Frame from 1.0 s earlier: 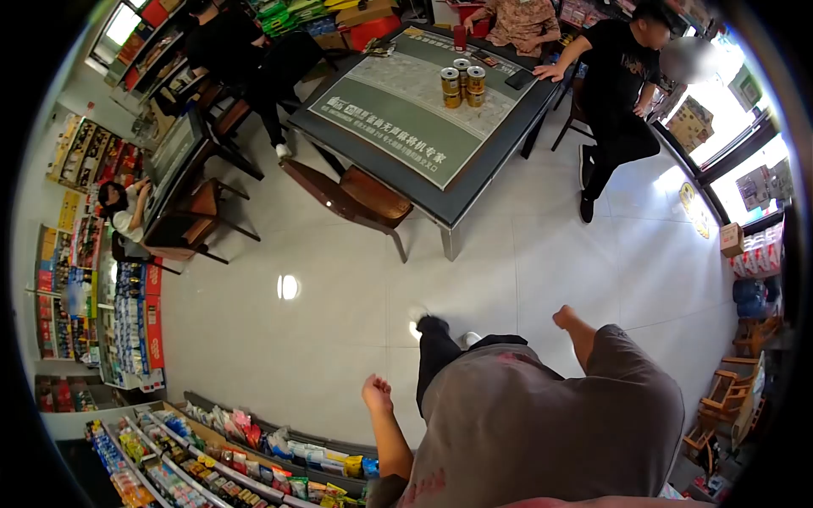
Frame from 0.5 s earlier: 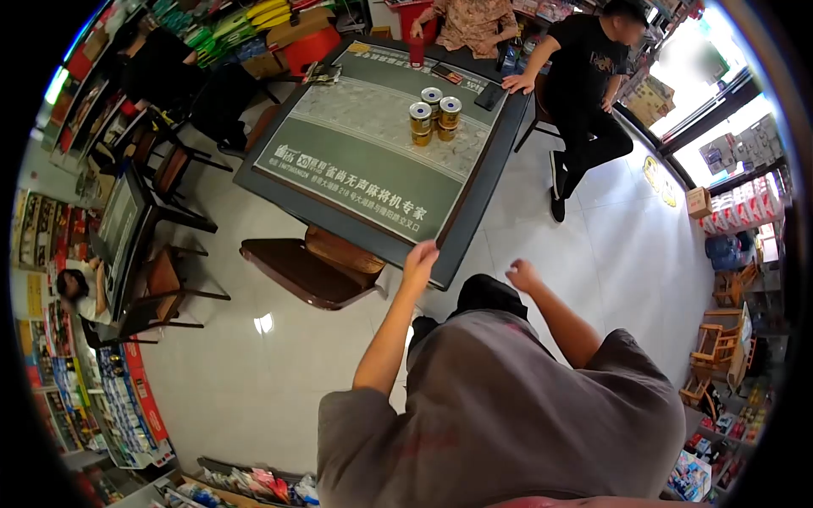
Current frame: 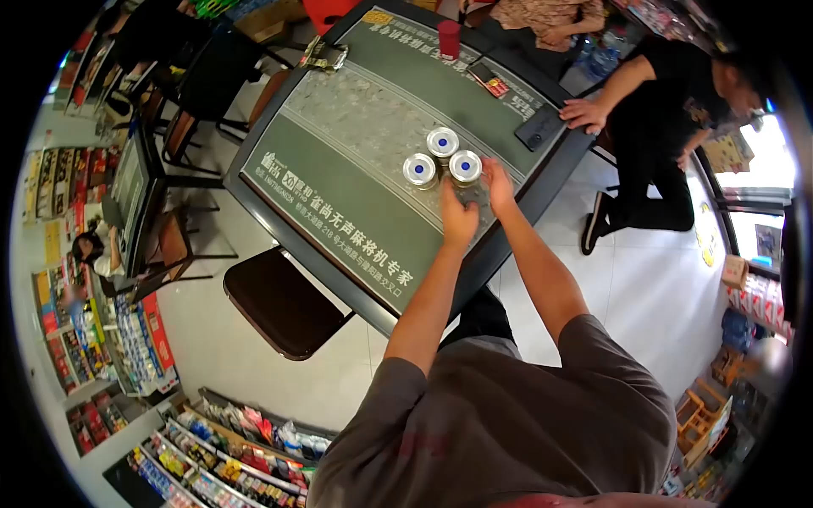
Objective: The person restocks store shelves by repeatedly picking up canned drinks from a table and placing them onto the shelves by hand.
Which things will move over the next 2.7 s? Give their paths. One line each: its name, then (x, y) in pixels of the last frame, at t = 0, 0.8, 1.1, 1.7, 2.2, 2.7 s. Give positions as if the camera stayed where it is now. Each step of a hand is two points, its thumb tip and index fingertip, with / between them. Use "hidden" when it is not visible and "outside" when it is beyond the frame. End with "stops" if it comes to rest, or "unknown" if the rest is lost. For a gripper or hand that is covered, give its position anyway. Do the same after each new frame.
stack of gold drink cans: (465, 171) (442, 363) (401, 488) outside outside outside
left hand: (473, 198)/(447, 175) (455, 368)/(428, 350) (416, 491)/(392, 487) outside outside outside
right hand: (494, 160)/(478, 160) (458, 366)/(441, 347) (416, 492)/(391, 483) outside outside outside

